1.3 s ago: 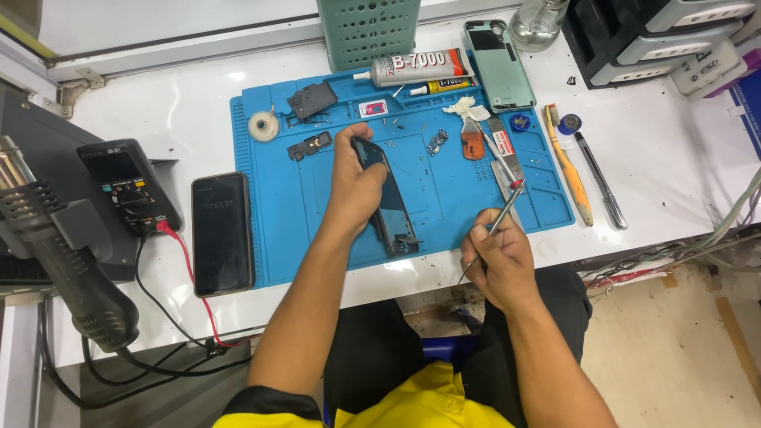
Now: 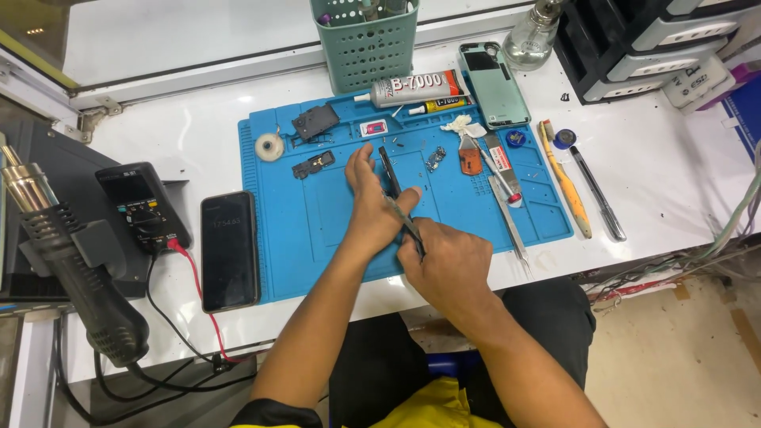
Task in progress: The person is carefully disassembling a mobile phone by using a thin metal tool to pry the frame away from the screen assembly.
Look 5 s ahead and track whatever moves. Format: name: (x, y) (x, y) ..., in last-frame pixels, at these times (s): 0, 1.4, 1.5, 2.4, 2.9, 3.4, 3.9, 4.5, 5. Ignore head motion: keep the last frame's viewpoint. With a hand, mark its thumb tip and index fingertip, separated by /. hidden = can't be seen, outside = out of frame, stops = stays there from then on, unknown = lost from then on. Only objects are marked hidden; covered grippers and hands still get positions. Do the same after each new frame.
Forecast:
black phone screen assembly: (396, 196) (393, 190) (394, 189) (380, 210) stops
thin metal pry tool: (407, 224) (400, 241) (402, 241) (479, 263) (468, 269) (452, 281) (447, 281) (443, 277) (437, 256)
left hand: (415, 196)/(371, 148) (405, 213)/(360, 138) (404, 213)/(360, 129) (383, 206)/(362, 148) (376, 200)/(352, 140) (365, 204)/(352, 153) (365, 207)/(353, 153) (367, 206)/(356, 154) (368, 200)/(357, 153)
right hand: (410, 236)/(417, 235) (389, 244)/(402, 229) (386, 246)/(401, 226) (444, 253)/(445, 253) (430, 259)/(436, 257) (428, 266)/(417, 267) (428, 266)/(414, 268) (424, 264)/(409, 268) (419, 241)/(407, 244)

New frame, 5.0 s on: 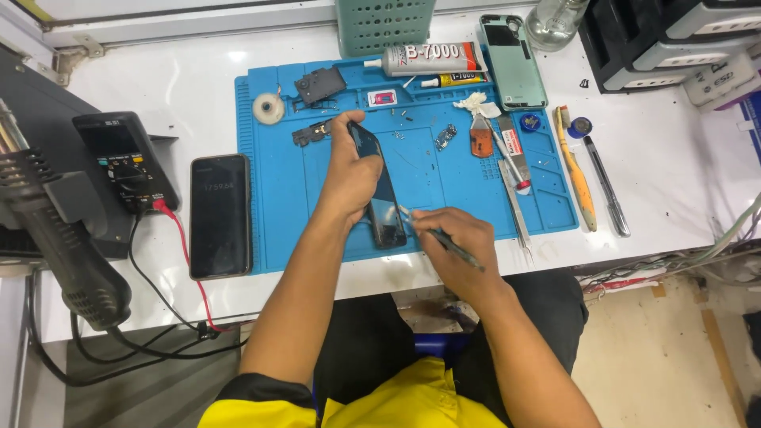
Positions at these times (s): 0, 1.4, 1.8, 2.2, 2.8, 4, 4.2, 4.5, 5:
thin metal pry tool: (441, 238) (429, 228) (424, 217) (427, 227) (426, 208) (420, 221) (414, 197) (422, 216) (430, 216)
right hand: (423, 221)/(411, 223) (409, 213)/(403, 218) (408, 202)/(401, 209) (411, 212)/(406, 218) (410, 197)/(407, 200) (406, 211)/(400, 214) (398, 184)/(395, 187) (411, 208)/(407, 212) (411, 208)/(408, 212)

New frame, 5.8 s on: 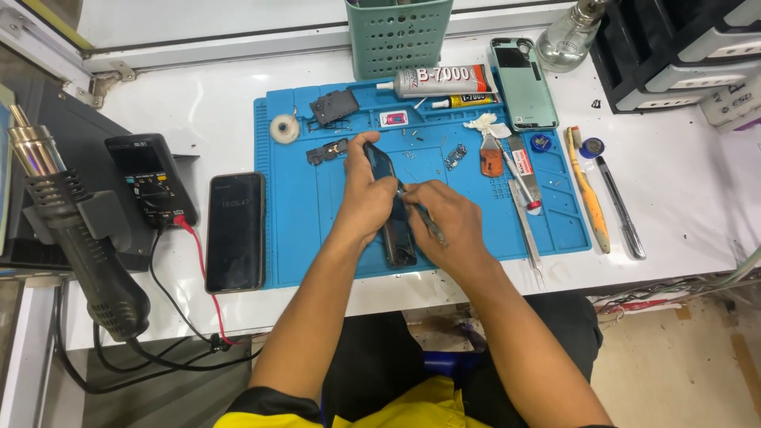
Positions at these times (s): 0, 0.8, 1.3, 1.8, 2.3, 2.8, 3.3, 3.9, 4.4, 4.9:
thin metal pry tool: (423, 215) (412, 194) (419, 212) (437, 240) (431, 230) (424, 214) (445, 226) (449, 218) (454, 230) (467, 237)
right hand: (411, 202)/(406, 206) (407, 186)/(400, 192) (409, 199)/(407, 207) (425, 234)/(416, 241) (417, 221)/(408, 227) (409, 197)/(406, 205) (423, 217)/(423, 228) (427, 210)/(424, 215) (432, 226)/(427, 230) (447, 245)/(436, 250)

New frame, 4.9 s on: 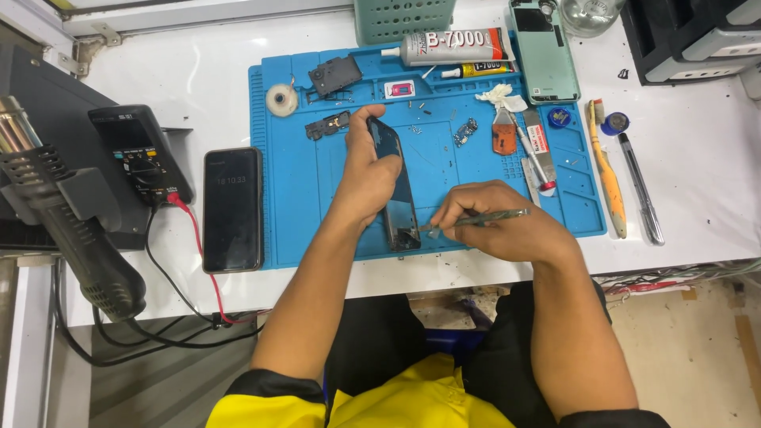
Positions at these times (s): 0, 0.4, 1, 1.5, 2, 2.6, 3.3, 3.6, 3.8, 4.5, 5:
thin metal pry tool: (473, 221) (469, 217) (460, 211) (454, 207) (452, 200) (450, 200) (438, 203) (432, 199) (431, 195) (426, 189) (431, 192)
right hand: (452, 229)/(440, 235) (449, 226)/(438, 232) (433, 208)/(426, 214) (433, 203)/(427, 206) (433, 192)/(424, 194) (431, 193)/(424, 194) (423, 190)/(418, 194) (416, 189)/(413, 190) (416, 182)/(411, 185) (416, 181)/(412, 184) (419, 183)/(415, 190)

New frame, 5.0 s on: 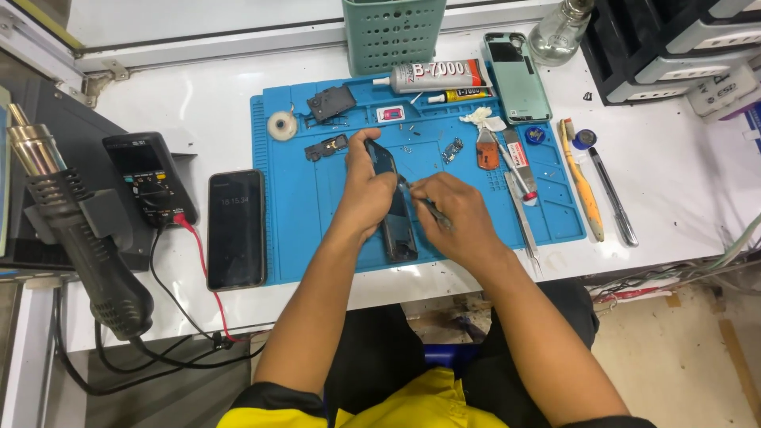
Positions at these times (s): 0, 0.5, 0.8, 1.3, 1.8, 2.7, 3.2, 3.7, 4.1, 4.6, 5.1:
black phone screen assembly: (392, 201) (392, 202) (392, 201) (393, 201) (392, 201) (392, 201) (393, 202) (393, 201) (393, 201) (407, 212) (418, 215)
thin metal pry tool: (427, 203) (454, 236) (456, 244) (463, 250) (459, 259) (424, 180) (463, 277) (441, 234) (424, 177) (470, 230) (469, 231)
left hand: (385, 186)/(378, 135) (382, 186)/(375, 136) (382, 185)/(376, 137) (382, 186)/(377, 136) (383, 186)/(376, 136) (386, 185)/(379, 136) (385, 185)/(379, 135) (385, 185)/(378, 136) (385, 187)/(379, 136) (401, 206)/(424, 124) (411, 207)/(436, 129)
right hand: (415, 195)/(412, 202) (437, 227)/(431, 230) (438, 232)/(434, 238) (440, 239)/(438, 244) (440, 252)/(439, 259) (413, 172)/(411, 179) (444, 269)/(439, 275) (426, 227)/(423, 231) (413, 171)/(407, 170) (439, 219)/(436, 220) (434, 215)/(440, 223)

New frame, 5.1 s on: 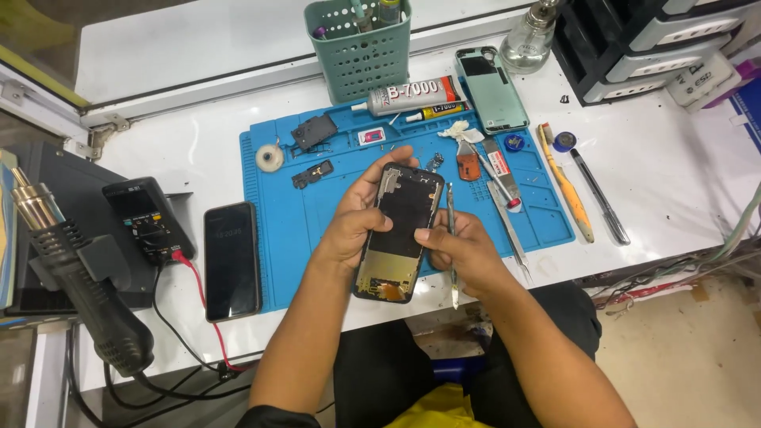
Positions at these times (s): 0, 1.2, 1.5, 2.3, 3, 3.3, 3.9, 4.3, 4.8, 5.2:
black phone screen assembly: (398, 233) (469, 169) (463, 172) (464, 188) (406, 219) (366, 207) (357, 200) stops
thin metal pry tool: (452, 245) (491, 229) (482, 235) (489, 242) (456, 265) (448, 269) (484, 217) (458, 227) (452, 233) (446, 239)
left hand: (387, 227)/(406, 149) (434, 201)/(430, 173) (424, 199)/(420, 168) (474, 253)/(456, 176) (427, 232)/(394, 184) (365, 211)/(355, 183) (373, 209)/(351, 171) (374, 212)/(357, 167) stops
right hand: (416, 232)/(423, 239) (483, 186)/(495, 211) (474, 188)/(486, 208) (478, 195)/(483, 232) (425, 223)/(445, 256) (419, 225)/(414, 231) (475, 198)/(469, 200) (440, 221)/(437, 216) (437, 231)/(430, 227) (431, 236)/(422, 232)

